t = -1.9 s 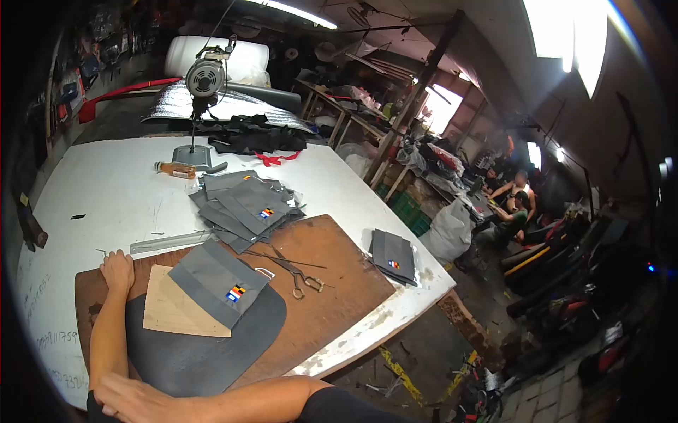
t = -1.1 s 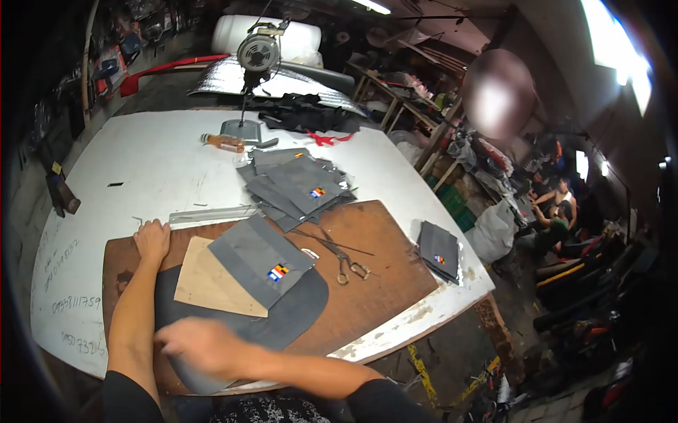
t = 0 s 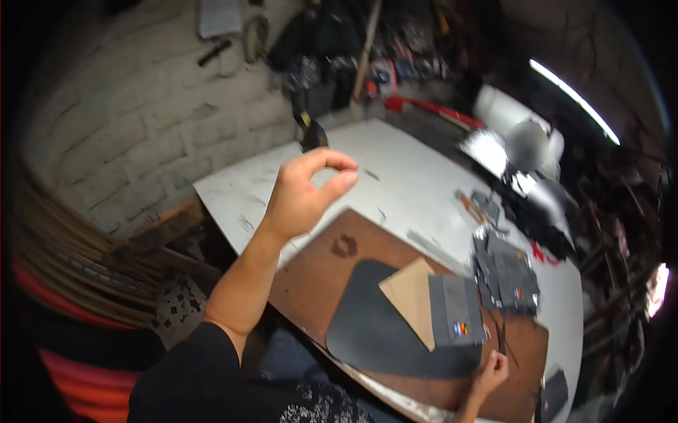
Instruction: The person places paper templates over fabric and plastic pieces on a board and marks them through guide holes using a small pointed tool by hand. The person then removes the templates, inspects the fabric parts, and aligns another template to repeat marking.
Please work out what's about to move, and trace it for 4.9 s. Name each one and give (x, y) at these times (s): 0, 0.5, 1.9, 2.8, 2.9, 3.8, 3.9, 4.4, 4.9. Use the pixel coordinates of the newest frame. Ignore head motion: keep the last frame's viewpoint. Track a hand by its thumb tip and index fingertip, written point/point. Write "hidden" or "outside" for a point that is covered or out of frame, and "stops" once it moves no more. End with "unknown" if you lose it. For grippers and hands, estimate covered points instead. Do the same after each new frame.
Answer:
tan paper template: (409, 297) (409, 297) (409, 297) (409, 297) (409, 297) (409, 297) (413, 298) (411, 314) (398, 300)
gray fabric piece with flag patch and clear plastic: (457, 310) (457, 310) (457, 310) (457, 310) (457, 310) (452, 306) (453, 307) (452, 303) (443, 317)

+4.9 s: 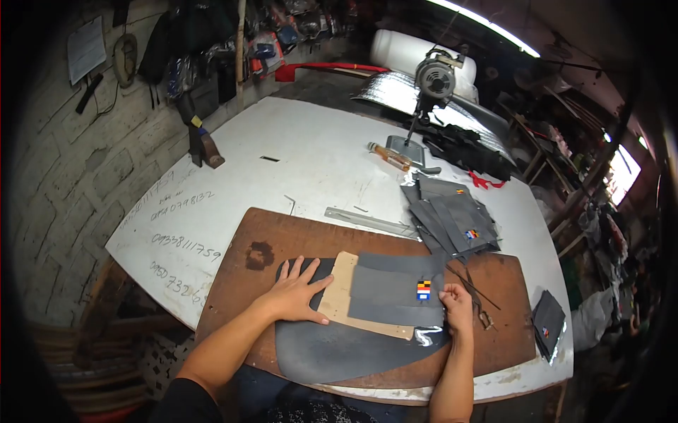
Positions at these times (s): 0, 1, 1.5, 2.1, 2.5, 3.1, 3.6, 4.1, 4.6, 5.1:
tan paper template: (339, 293) (304, 285) (334, 286) (342, 287) (280, 228) (343, 287) (357, 273) (349, 284) stops
gray fabric piece with flag patch and clear plastic: (397, 290) (374, 297) (400, 288) (422, 279) (403, 290) (295, 294) (330, 331) (355, 350) stops
left hand: (326, 325)/(329, 276) (326, 347)/(308, 311) (333, 373)/(330, 323) (350, 347)/(350, 322) (236, 263)/(239, 252) (329, 335)/(339, 318) (312, 327)/(306, 296) (309, 325)/(311, 300) (310, 330)/(312, 306) (312, 334)/(313, 308)
right hand: (439, 293)/(440, 289) (415, 295)/(414, 291) (437, 292)/(438, 288) (454, 289)/(454, 285) (440, 292)/(439, 287) (391, 306)/(392, 298) (404, 291)/(403, 289) (397, 299)/(396, 297) stops

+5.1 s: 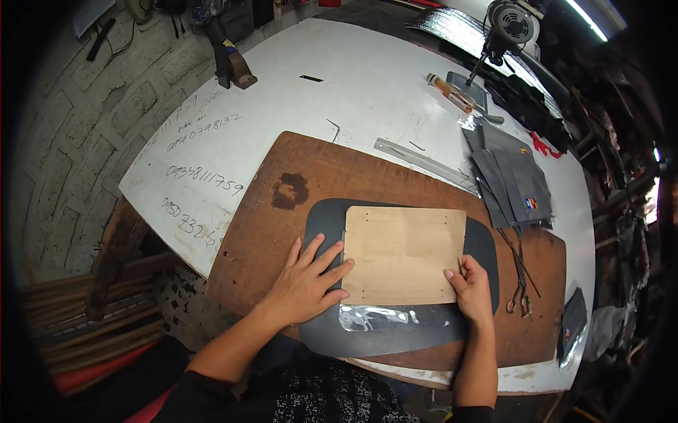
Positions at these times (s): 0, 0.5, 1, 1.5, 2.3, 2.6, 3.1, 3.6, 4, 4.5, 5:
right hand: (446, 270)/(447, 268) (445, 270)/(447, 269) (446, 269)/(448, 268) (445, 270)/(447, 268) (444, 278)/(454, 262) (440, 284)/(456, 260) stops

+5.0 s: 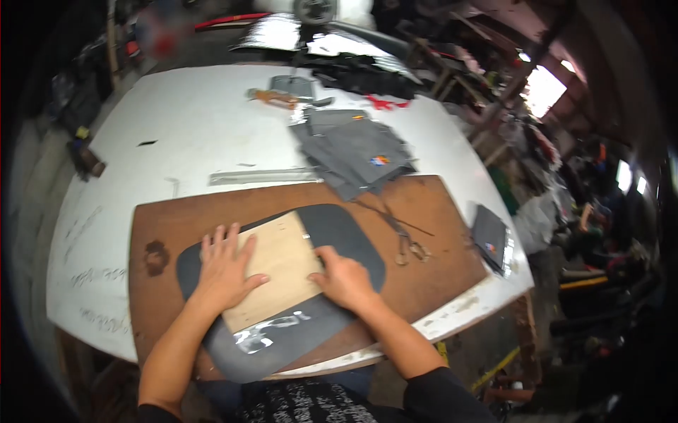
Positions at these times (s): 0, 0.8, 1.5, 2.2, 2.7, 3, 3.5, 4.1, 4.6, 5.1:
right hand: (312, 276)/(320, 253) (275, 298)/(268, 288) (297, 262)/(302, 259) (315, 265)/(321, 260) (317, 264)/(321, 254) (310, 269)/(316, 259) (312, 265)/(315, 262) (311, 267)/(313, 264) stops

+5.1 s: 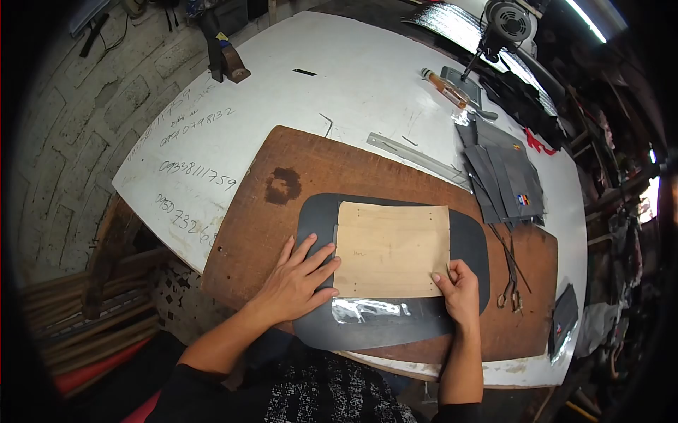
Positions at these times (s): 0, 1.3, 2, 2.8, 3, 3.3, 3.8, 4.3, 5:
right hand: (435, 273)/(438, 270) (429, 277)/(441, 269) (400, 281)/(399, 278) (364, 284)/(363, 281) (364, 285)/(364, 283) (356, 287)/(358, 283) (350, 289)/(351, 282) (368, 289)/(367, 288) (365, 292)/(363, 289)

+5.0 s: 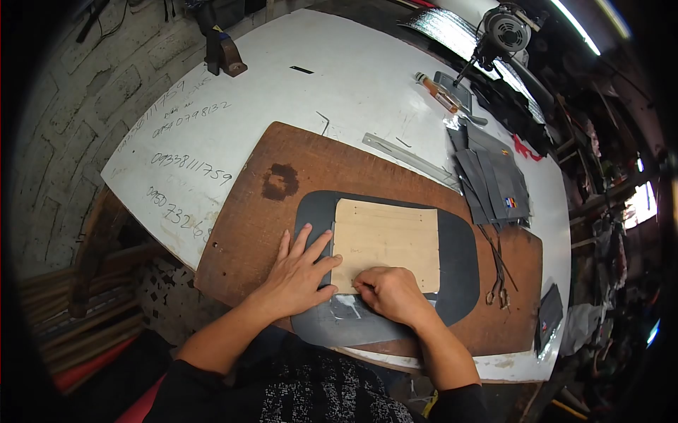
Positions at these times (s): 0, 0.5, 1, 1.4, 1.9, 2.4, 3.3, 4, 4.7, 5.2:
tan paper template: (386, 245) (386, 245) (386, 245) (379, 246) (341, 242) stops
gray fabric piece with flag patch and clear plastic: (347, 304) (347, 304) (347, 304) (387, 306) (390, 308) (391, 305) (380, 305) stops
small pointed metal marking tool: hidden hidden hidden (437, 256) (402, 256) (406, 260) (404, 264) (390, 287) (386, 286) hidden
left hand: (332, 290)/(336, 259) (331, 291)/(336, 259) (333, 292)/(336, 260) (328, 291)/(332, 260) (361, 303)/(372, 270) (370, 296)/(375, 267) stops
right hand: (363, 288)/(361, 284) (348, 291)/(349, 287) (395, 278)/(396, 274) (427, 262)/(438, 269) (389, 264)/(404, 269) (396, 268)/(406, 270) (394, 271)/(403, 273) (394, 289)/(392, 287) (391, 289)/(390, 285) (380, 289)/(382, 284)

